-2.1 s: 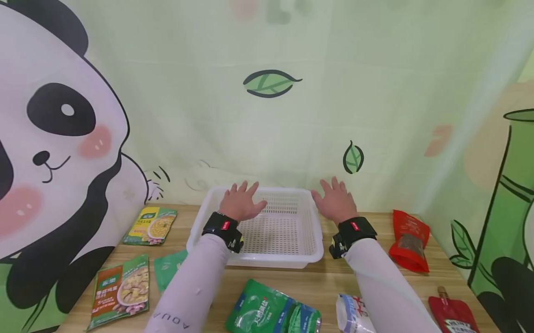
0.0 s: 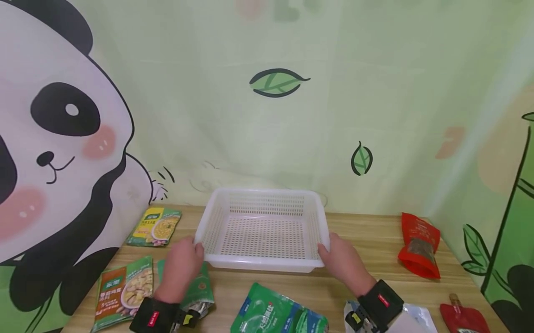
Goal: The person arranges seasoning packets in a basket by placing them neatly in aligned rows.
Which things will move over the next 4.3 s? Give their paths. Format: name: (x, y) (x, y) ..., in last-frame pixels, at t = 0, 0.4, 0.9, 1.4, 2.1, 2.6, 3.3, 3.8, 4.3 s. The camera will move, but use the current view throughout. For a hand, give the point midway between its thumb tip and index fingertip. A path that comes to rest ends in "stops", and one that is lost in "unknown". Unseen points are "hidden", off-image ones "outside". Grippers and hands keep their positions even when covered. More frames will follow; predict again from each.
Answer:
white plastic basket: (264, 228) (271, 229) (283, 231) (292, 231) (300, 231) stops
left hand: (201, 240) (207, 238) (220, 239) (231, 240) (238, 240) (239, 240) (253, 241) (273, 259) (270, 258)
right hand: (314, 234) (322, 237) (333, 240) (343, 240) (351, 240) (352, 239) (354, 236) (358, 231) (373, 215)

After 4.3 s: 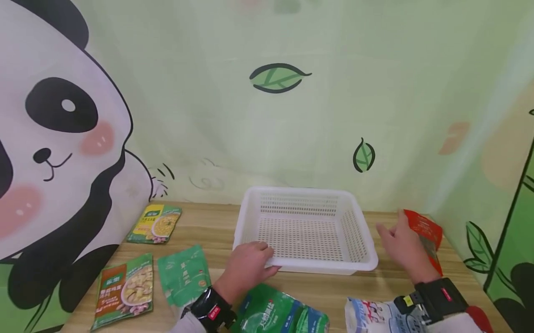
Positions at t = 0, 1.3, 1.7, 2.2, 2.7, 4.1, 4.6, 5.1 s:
red dried chili pouch: (425, 240) (422, 237) (422, 236) (422, 235) (418, 231) (351, 245) (327, 251) (317, 251)
left hand: (271, 256) (269, 257) (269, 256) (270, 256) (270, 256) (275, 257) (307, 256) (318, 249)
right hand: (375, 212) (405, 238) (406, 239) (407, 239) (405, 233) (342, 246) (321, 254) (315, 257)

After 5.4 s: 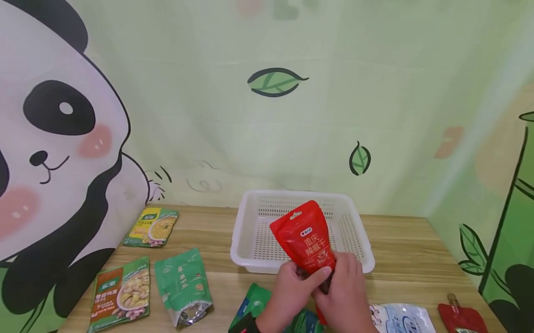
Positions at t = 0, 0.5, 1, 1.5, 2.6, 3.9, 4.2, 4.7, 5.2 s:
red dried chili pouch: (312, 254) (308, 258) (303, 262) (312, 276) (319, 278) (335, 245) (341, 222) (348, 211) (346, 213)
left hand: (317, 250) (315, 251) (307, 250) (310, 270) (308, 273) (273, 257) stops
right hand: (312, 261) (308, 265) (303, 264) (308, 247) (311, 247) (331, 214) (341, 196) (352, 185) (346, 196)

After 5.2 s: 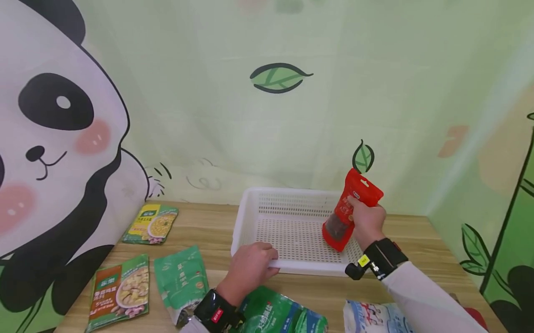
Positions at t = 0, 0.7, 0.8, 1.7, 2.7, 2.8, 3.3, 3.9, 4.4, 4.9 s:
red dried chili pouch: (348, 212) (343, 216) (342, 216) (341, 217) (339, 218) stops
right hand: (348, 194) (336, 198) (335, 200) (335, 203) (328, 206) (329, 206) (329, 208) (335, 219) (334, 228) (330, 203)

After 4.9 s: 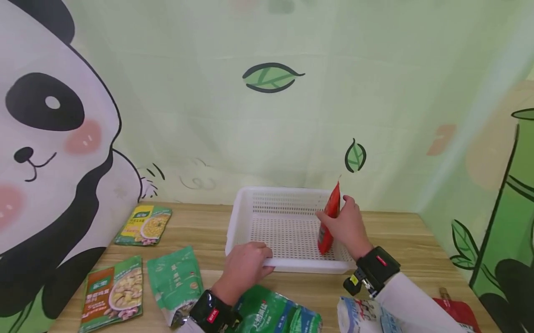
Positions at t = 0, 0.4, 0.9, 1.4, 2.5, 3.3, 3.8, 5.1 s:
white and blue salt pouch: (380, 317) (380, 317) (380, 317) (380, 317) (381, 317) (383, 316) (383, 316) (374, 306)
left hand: (269, 255) (269, 255) (269, 255) (268, 256) (269, 256) (269, 256) (269, 256) (317, 287)
right hand: (324, 202) (321, 207) (323, 209) (337, 218) (342, 311) (343, 310) (348, 309) (337, 303)

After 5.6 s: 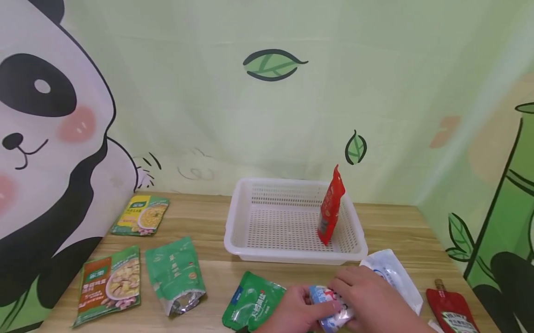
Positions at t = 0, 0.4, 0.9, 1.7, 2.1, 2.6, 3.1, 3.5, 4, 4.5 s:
white and blue salt pouch: (366, 290) (363, 285) (348, 263) (335, 254) (343, 259) (342, 255) (336, 234) (330, 218) (314, 203) (305, 200)
left hand: (329, 287) (328, 282) (316, 266) (306, 260) (311, 265) (309, 264) (299, 253) (274, 252) (270, 248) (270, 249)
right hand: (323, 296) (319, 291) (322, 266) (354, 244) (338, 240) (333, 236) (329, 217) (324, 203) (307, 190) (299, 187)

